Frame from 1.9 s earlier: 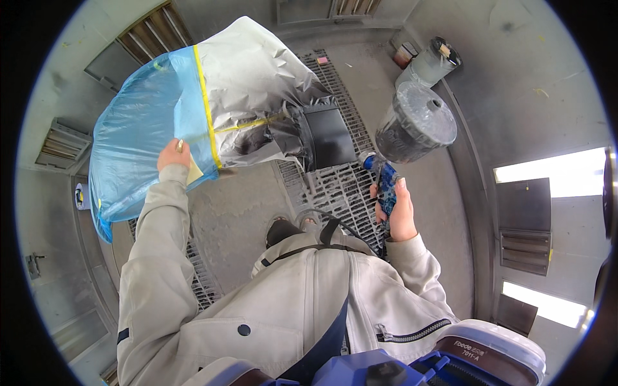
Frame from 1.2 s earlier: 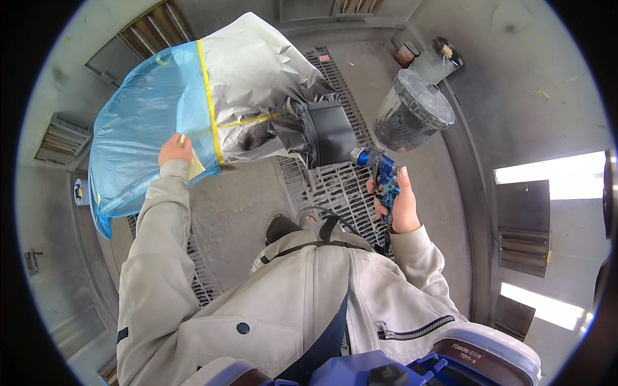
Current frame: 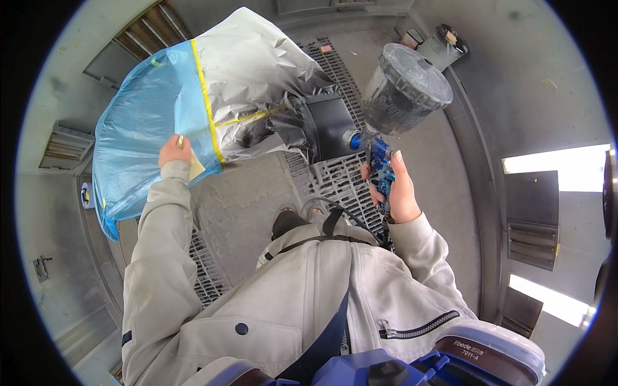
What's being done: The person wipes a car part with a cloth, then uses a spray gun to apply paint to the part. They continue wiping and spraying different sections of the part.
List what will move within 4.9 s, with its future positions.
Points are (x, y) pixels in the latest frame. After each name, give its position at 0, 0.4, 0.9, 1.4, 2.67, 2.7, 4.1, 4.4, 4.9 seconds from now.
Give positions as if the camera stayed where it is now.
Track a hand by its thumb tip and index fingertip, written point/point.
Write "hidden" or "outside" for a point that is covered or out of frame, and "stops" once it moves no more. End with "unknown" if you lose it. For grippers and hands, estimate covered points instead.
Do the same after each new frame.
blue spray gun with paint cup: (378, 147) (374, 143) (376, 154) (386, 163) (395, 173) (395, 174) (397, 197) (403, 219) (401, 221)
pale yellow wiping cloth: (195, 165) (195, 166) (196, 165) (196, 163) (194, 163) (194, 163) (193, 163) (202, 160) (257, 146)
left hand: (186, 136)/(181, 142) (185, 136)/(181, 143) (186, 136)/(181, 142) (185, 136)/(181, 140) (184, 135)/(180, 139) (184, 135)/(180, 139) (184, 136)/(181, 139) (193, 137)/(193, 126) (290, 163)/(312, 126)
right hand: (398, 150)/(368, 162) (393, 147)/(364, 156) (396, 156)/(366, 166) (403, 167)/(374, 175) (414, 177)/(384, 184) (414, 177)/(384, 184) (419, 207)/(381, 207) (427, 232)/(384, 226) (429, 242)/(378, 229)

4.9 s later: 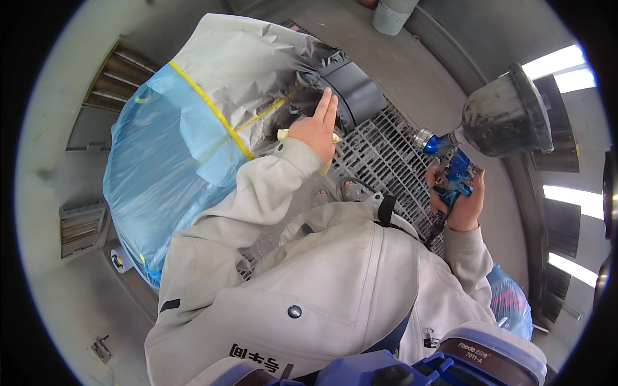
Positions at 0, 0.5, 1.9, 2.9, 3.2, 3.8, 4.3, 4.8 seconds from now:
blue spray gun with paint cup: (454, 157) (445, 173) (430, 169) (427, 156) (430, 142) (444, 133) (450, 128) (452, 127)
pale yellow wiping cloth: (284, 136) (287, 130) (295, 139) (229, 176) (228, 173) (225, 175) (223, 178) (221, 179)
left hand: (323, 141)/(332, 98) (325, 141)/(333, 100) (333, 154)/(351, 120) (221, 149)/(215, 145) (210, 145)/(205, 147) (207, 149)/(202, 155) (204, 152)/(200, 158) (203, 153)/(198, 158)
right hand: (485, 168)/(436, 172) (473, 185)/(424, 182) (453, 179)/(413, 178) (451, 165)/(409, 168) (455, 148)/(412, 156) (465, 138)/(430, 135) (471, 132)/(437, 130) (472, 132)/(439, 133)

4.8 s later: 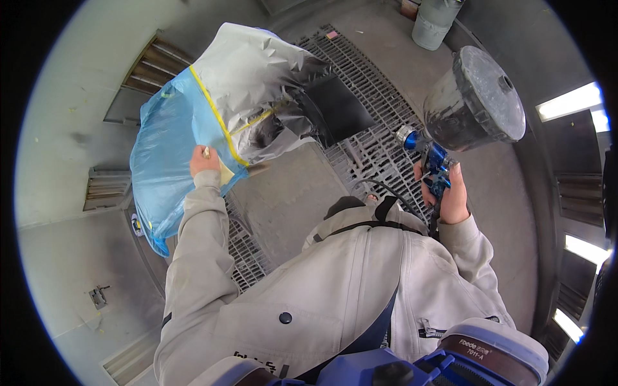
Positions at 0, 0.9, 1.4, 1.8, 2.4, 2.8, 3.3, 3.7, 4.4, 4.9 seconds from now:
blue spray gun with paint cup: (435, 152) (438, 164) (435, 161) (431, 161) (436, 166) (435, 165) (436, 165) (435, 166) (437, 166) (436, 161)
right hand: (455, 160)/(421, 158) (458, 172)/(424, 161) (455, 168)/(421, 160) (451, 167)/(418, 159) (455, 174)/(421, 165) (455, 172)/(423, 163) (456, 173)/(424, 162) (455, 175)/(423, 162) (459, 175)/(424, 172) (456, 169)/(424, 160)

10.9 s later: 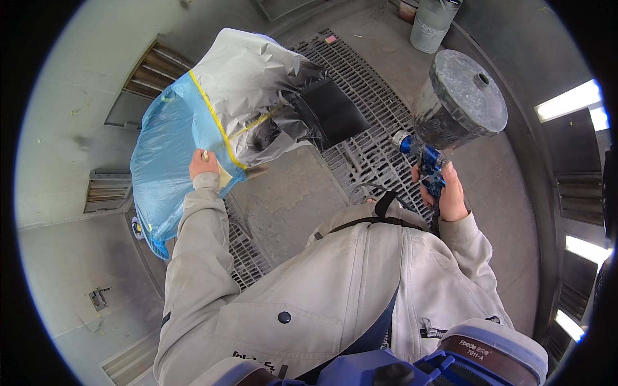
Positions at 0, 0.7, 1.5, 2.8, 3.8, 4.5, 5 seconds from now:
blue spray gun with paint cup: (429, 153) (428, 156) (427, 161) (426, 169) (434, 172) (429, 166) (426, 166)
right hand: (448, 161)/(418, 152) (447, 162)/(417, 153) (447, 167)/(417, 156) (446, 177)/(416, 168) (452, 180)/(423, 167) (448, 173)/(419, 164) (444, 171)/(415, 164)

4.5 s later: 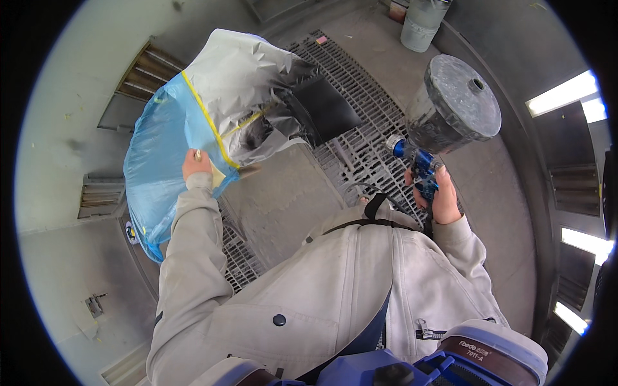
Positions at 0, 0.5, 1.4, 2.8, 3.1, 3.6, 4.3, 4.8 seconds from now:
blue spray gun with paint cup: (422, 159) (419, 159) (405, 164) (388, 207) (385, 208) (386, 198) (427, 175) (407, 181)
pale yellow wiping cloth: (216, 174) (216, 174) (218, 174) (252, 113) (254, 122) (260, 136) (273, 176) (326, 267)
left hand: (203, 151)/(200, 154) (202, 151)/(199, 155) (209, 147)/(206, 144) (281, 130)/(301, 95) (284, 140)/(301, 102) (289, 156)/(312, 123) (312, 186)/(320, 148) (331, 258)/(321, 239)
right hand: (442, 164)/(412, 158) (437, 163)/(408, 158) (425, 173)/(392, 175) (404, 228)/(371, 211) (399, 231)/(368, 212) (401, 217)/(371, 202) (448, 181)/(416, 182) (404, 200)/(394, 191)

